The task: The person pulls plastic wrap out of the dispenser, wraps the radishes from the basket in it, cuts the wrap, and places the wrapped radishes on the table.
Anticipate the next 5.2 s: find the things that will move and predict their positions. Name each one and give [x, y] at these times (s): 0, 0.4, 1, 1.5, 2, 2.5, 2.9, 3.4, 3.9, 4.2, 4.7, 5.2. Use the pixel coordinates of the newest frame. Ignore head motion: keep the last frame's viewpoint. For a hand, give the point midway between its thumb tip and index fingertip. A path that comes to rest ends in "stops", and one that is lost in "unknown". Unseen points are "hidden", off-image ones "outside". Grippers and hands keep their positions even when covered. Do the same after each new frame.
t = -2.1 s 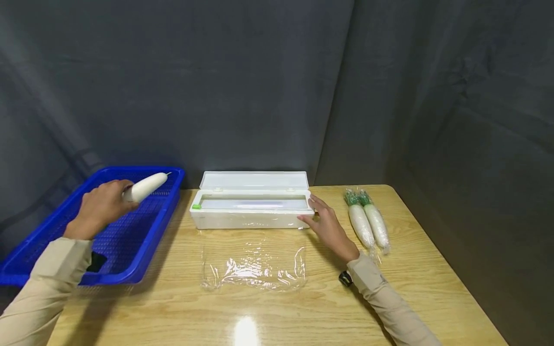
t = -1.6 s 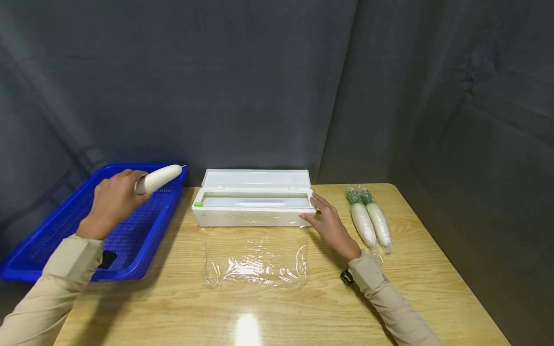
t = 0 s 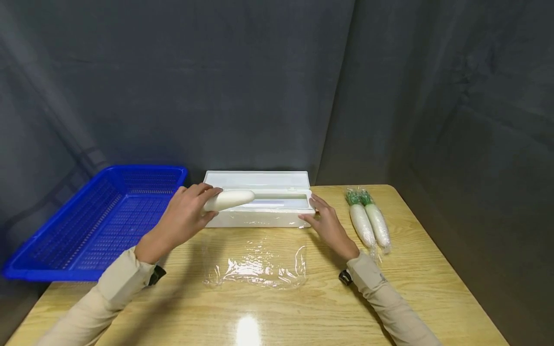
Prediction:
white radish with green leaves: hidden [232, 208] [246, 220] [251, 230] [256, 239] [257, 248] [257, 251] [257, 254] [256, 253] stops

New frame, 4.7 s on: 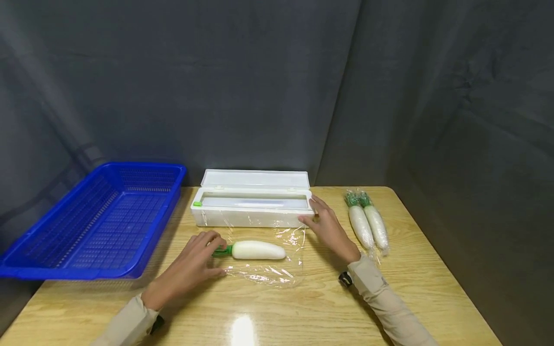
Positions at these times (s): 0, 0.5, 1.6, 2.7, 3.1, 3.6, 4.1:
clear plastic wrap sheet: [254, 262] [254, 262] [253, 262] [252, 262] [253, 259] [253, 243] [254, 239]
left hand: [227, 265] [223, 281] [221, 281] [218, 278] [217, 272] [216, 254] [219, 244]
right hand: [308, 208] [305, 209] [279, 258] [300, 285] [302, 277] [303, 262] [299, 247]

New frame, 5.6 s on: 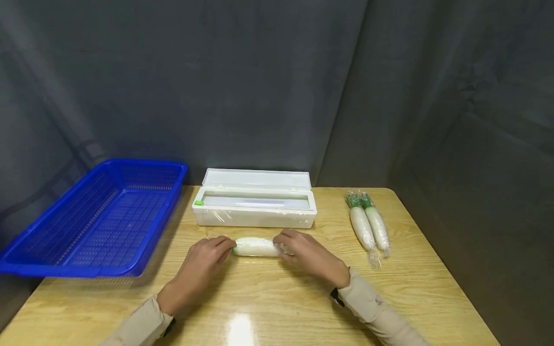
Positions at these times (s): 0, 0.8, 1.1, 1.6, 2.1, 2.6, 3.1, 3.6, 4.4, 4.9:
white radish with green leaves: [253, 247] [254, 242] [254, 240] [254, 240] [253, 236] [253, 236] [254, 237] stops
left hand: [233, 250] [233, 243] [234, 239] [235, 240] [230, 239] [231, 241] [240, 237] [245, 241] stops
right hand: [279, 252] [279, 252] [279, 248] [278, 243] [272, 239] [272, 239] [273, 241] [271, 242] [271, 244] [272, 237]

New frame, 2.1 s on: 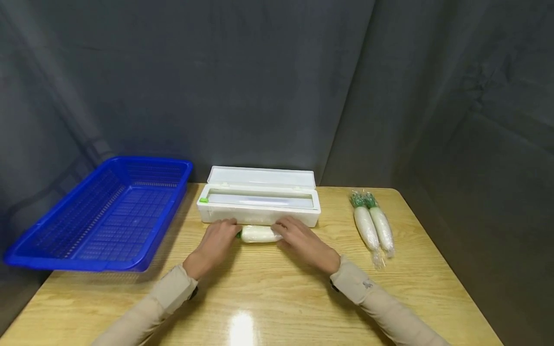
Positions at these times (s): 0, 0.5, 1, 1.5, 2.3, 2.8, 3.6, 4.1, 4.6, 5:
left hand: [234, 237] [235, 238] [244, 234] [249, 238] [250, 239] [250, 239] [240, 223] [223, 204] [211, 200] [208, 202]
right hand: [276, 237] [276, 238] [277, 239] [275, 240] [274, 242] [276, 236] [280, 228] [277, 220] [270, 213] [264, 209]

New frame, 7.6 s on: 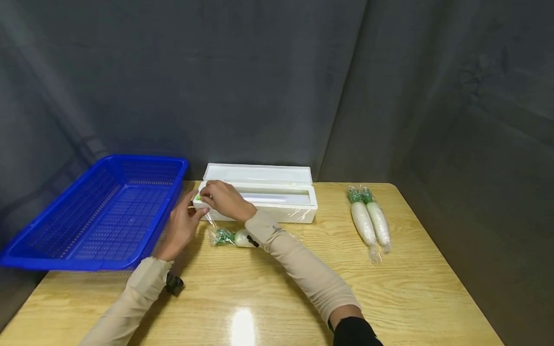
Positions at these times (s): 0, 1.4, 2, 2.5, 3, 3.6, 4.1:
green sliding cutter: [199, 198] [222, 200] [235, 200] [254, 201] [267, 203] [285, 203] [287, 204]
right hand: [200, 200] [228, 202] [240, 204] [258, 204] [272, 208] [289, 207] [290, 206]

